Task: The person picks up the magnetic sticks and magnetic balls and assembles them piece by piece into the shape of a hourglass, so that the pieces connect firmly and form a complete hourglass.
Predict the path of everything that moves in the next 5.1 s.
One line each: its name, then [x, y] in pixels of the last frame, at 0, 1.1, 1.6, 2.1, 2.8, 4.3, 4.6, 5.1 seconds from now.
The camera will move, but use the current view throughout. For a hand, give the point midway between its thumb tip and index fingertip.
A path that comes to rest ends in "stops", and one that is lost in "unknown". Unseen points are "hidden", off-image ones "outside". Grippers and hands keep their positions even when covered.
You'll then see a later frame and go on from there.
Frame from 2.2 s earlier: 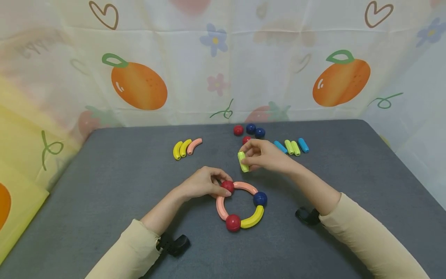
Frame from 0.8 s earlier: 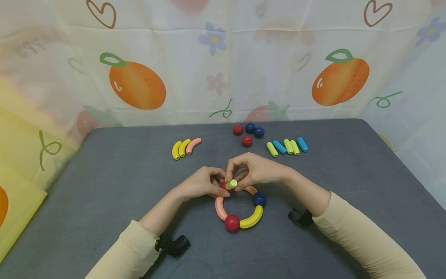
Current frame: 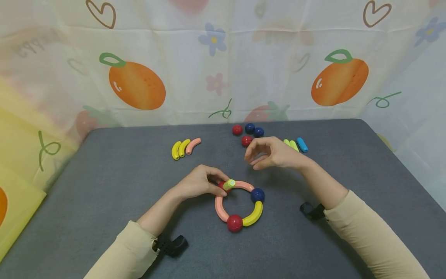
lime green magnetic stick: hidden [272, 149] [268, 149] [254, 152] [238, 171] [236, 172] stops
left hand: [225, 188] [219, 190] [217, 194] [215, 195] [215, 196] [216, 200] stops
right hand: [246, 162] [266, 145] [260, 149] [248, 152] [233, 172] [239, 165] [250, 157] [275, 140]

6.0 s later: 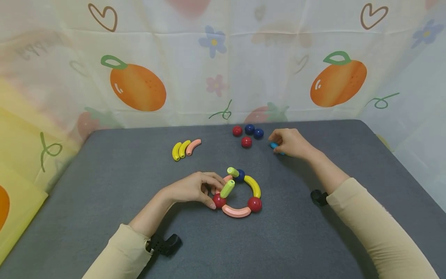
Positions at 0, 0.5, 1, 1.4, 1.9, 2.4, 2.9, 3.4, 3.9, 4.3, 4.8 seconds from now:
blue magnetic stick: [275, 146] [270, 148] [254, 173] [248, 186] stops
left hand: [218, 199] [217, 201] [216, 202] [216, 202] [218, 197] [220, 181] [223, 175] [229, 175] [230, 175] [227, 174] [226, 179]
right hand: [267, 145] [262, 146] [246, 168] [240, 182] [241, 185] [241, 186] [241, 186] [241, 186] [241, 183] [245, 150] [241, 139]

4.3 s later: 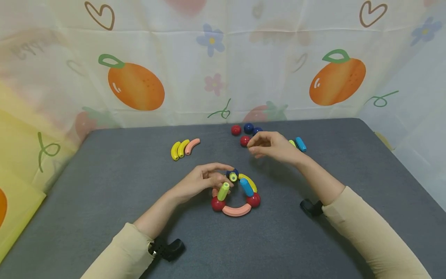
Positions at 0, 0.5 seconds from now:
right hand: [244, 149] [240, 138]

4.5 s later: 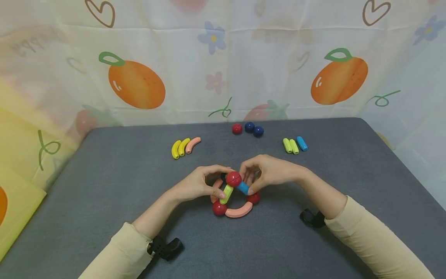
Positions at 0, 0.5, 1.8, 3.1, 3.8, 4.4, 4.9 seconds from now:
lime green magnetic stick: [287, 145] [287, 145] [287, 145] [245, 146] [219, 169] stops
right hand: [240, 188] [250, 173] [287, 136] [238, 145] [213, 165] [218, 161] [238, 152]

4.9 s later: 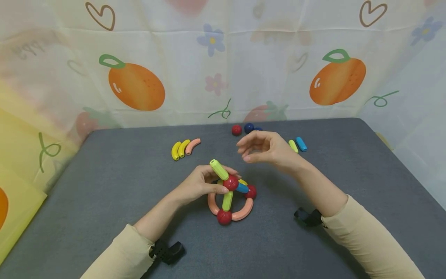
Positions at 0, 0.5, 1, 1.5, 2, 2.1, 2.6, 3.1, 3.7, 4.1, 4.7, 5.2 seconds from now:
lime green magnetic stick: [219, 170] [214, 173] [213, 177] stops
lime green magnetic stick: [293, 146] [293, 146] [293, 146] [294, 147] [290, 147] [288, 148] [281, 150] [253, 152] [234, 168] stops
left hand: [229, 180] [226, 181] [226, 183] [226, 184] [220, 181] stops
right hand: [237, 153] [261, 138] [285, 131] [286, 140] [280, 144] [279, 145] [275, 150] [246, 151] [227, 168] [225, 171] [231, 165] [252, 134]

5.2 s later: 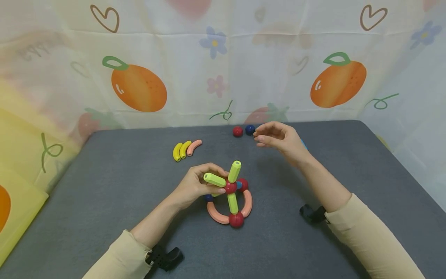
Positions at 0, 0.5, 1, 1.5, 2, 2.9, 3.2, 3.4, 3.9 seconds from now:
dark blue magnetic ball: [259, 134] [259, 134] [259, 134] [259, 134] [260, 134] [208, 156] [205, 163] stops
right hand: [254, 135] [262, 122] [258, 124] [253, 131] [252, 133] [203, 154] [201, 162] [201, 162] [207, 154]

